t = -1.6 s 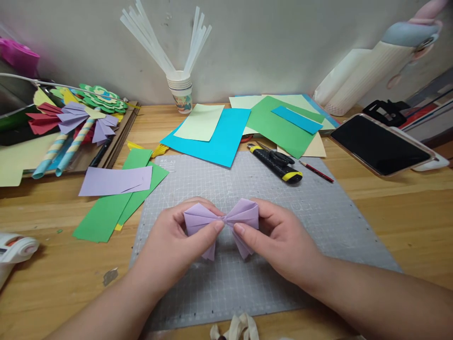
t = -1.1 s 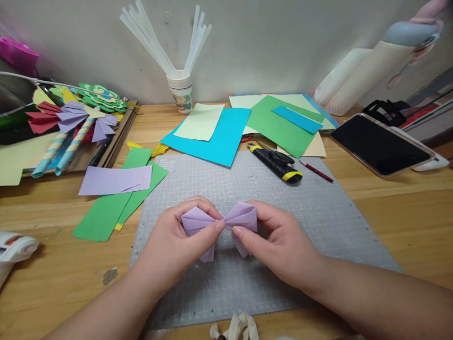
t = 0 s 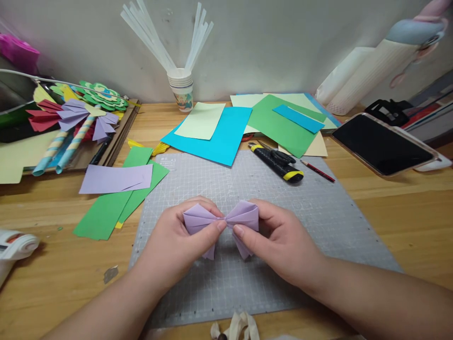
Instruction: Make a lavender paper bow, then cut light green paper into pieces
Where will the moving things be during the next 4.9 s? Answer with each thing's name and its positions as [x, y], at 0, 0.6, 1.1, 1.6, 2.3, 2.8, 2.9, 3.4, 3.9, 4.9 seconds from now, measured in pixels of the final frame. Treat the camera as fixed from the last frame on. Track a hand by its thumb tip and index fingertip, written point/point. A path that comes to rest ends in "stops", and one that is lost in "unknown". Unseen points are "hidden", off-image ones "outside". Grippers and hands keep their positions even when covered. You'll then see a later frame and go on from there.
lavender paper bow: [224, 223] [229, 243] [230, 239] [222, 228] [224, 215] [217, 209] [217, 207] [219, 209] [293, 210] [221, 210]
left hand: [226, 220]/[221, 224] [219, 242]/[234, 235] [217, 236]/[237, 239] [224, 229]/[229, 232] [216, 200]/[220, 198] [199, 190]/[210, 192] [202, 192]/[212, 196] [204, 195]/[212, 201] [200, 193]/[203, 187] [162, 181]/[146, 159]
right hand: [235, 228]/[236, 235] [257, 242]/[251, 252] [248, 240]/[246, 244] [239, 235]/[239, 220] [236, 201]/[234, 204] [237, 195]/[229, 192] [237, 194]/[230, 190] [234, 199]/[229, 187] [315, 191]/[299, 184] [234, 195]/[229, 183]

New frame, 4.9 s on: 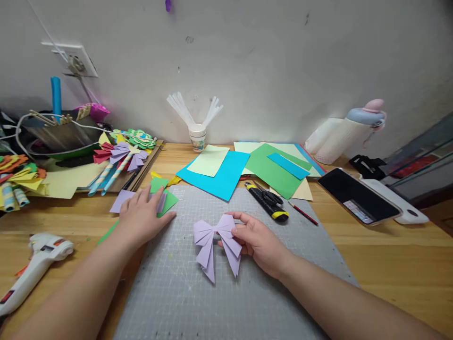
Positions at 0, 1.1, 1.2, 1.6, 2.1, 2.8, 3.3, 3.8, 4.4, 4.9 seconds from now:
lavender paper bow: [217, 238] [218, 235] [219, 235] [221, 249] [220, 249] [223, 243] [222, 242] [224, 242] [222, 248] [221, 250]
yellow pleated paper wings: [168, 182] [163, 175] [177, 183] [207, 220] [202, 239] [206, 234] [209, 229] [214, 224] stops
left hand: [175, 208]/[165, 188] [166, 183]/[162, 188] [179, 195]/[175, 196] [209, 229]/[207, 223] [205, 234]/[202, 223] [207, 239]/[218, 209] [204, 248]/[222, 211] [201, 249]/[224, 220] [222, 240]/[216, 214] [219, 243]/[218, 217]
right hand: [227, 227]/[226, 216] [231, 226]/[226, 217] [231, 226]/[226, 219] [231, 231]/[231, 231] [228, 231]/[228, 230] [231, 227]/[233, 217] [233, 225]/[235, 216] [232, 228]/[234, 218] [229, 235]/[231, 223] [227, 235]/[230, 225]

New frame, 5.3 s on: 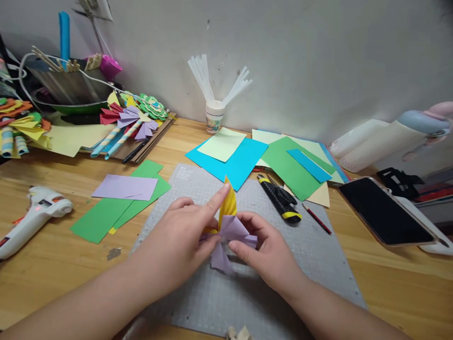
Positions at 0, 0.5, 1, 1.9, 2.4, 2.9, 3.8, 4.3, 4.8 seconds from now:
lavender paper bow: [225, 238] [245, 246] [258, 218] [239, 219] [239, 217] [239, 222] [256, 214] [240, 233] [233, 247]
yellow pleated paper wings: [224, 212] [249, 215] [262, 200] [242, 201] [241, 200] [250, 191] [238, 184] [245, 204] [226, 240]
left hand: [217, 236]/[228, 186] [221, 236]/[258, 196] [216, 178]/[191, 123] [241, 212]/[233, 210] [241, 211]/[234, 212] [232, 197]/[233, 192] [230, 207]/[229, 207] [227, 238]/[239, 232] [242, 237]/[237, 236]
right hand: [228, 242]/[231, 221] [232, 244]/[233, 232] [259, 211]/[253, 208] [248, 217]/[243, 212] [250, 215]/[249, 217] [248, 214]/[247, 216] [264, 204]/[260, 204] [247, 214]/[245, 217] [237, 225]/[243, 227]

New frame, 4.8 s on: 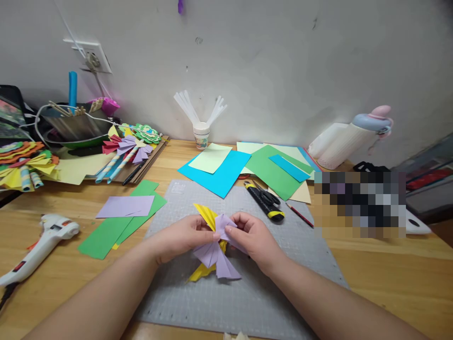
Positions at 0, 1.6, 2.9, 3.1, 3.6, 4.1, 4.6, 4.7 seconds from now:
lavender paper bow: [217, 244] hidden [168, 157] stops
yellow pleated paper wings: [211, 238] hidden [161, 160] stops
light green paper sheet: [211, 158] [211, 158] [225, 214] [221, 217] [219, 218] [221, 222] [233, 248] [231, 247]
right hand: [222, 226]/[230, 229] [224, 225]/[221, 223] [244, 205]/[239, 195] [247, 206]/[252, 188] [246, 218]/[257, 183] [250, 205]/[261, 178] [291, 284]/[257, 235] [288, 274]/[258, 241]

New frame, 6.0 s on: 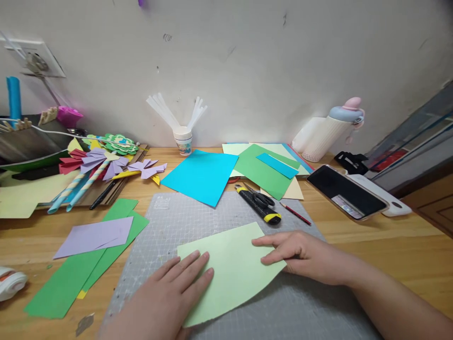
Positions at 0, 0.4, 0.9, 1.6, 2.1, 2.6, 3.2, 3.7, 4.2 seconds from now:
light green paper sheet: [226, 270] [229, 271] [228, 271] [230, 265] [200, 271] [203, 277] [194, 288] [161, 296] [157, 297]
dark red pencil: [295, 213] [295, 213] [295, 213] [295, 213] [297, 214] [310, 212] [235, 269] [206, 266] [203, 268]
left hand: [177, 311]/[218, 277] [175, 316]/[213, 273] [197, 322]/[210, 276] [173, 298]/[213, 273] [200, 329]/[217, 316] outside/[217, 319] outside/[216, 327] outside outside
right hand: [280, 265]/[258, 264] [277, 281]/[251, 252] [276, 268]/[253, 260] [283, 267]/[257, 253] [298, 208]/[295, 204] [304, 206]/[292, 204] [211, 286]/[228, 275] [178, 285]/[197, 273] [173, 287]/[193, 275]

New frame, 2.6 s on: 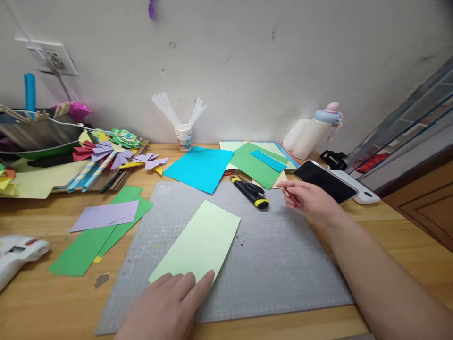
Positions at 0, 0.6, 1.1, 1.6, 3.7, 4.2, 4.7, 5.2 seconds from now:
light green paper sheet: [200, 246] [193, 252] [165, 259] [161, 259] [159, 292] [160, 276] [167, 272] [158, 262]
dark red pencil: [290, 195] [227, 238] [202, 236] [199, 238] [169, 251] [179, 233] [187, 218] [195, 205]
left hand: [180, 301]/[211, 277] [192, 308]/[210, 279] outside/[128, 339] outside/[113, 329] outside/[131, 330] outside/[136, 326] outside/[139, 336] outside/[142, 322]
right hand: [285, 189]/[276, 189] [207, 249]/[221, 242] [180, 250]/[195, 241] [175, 251]/[192, 243] [168, 238]/[158, 256] unknown

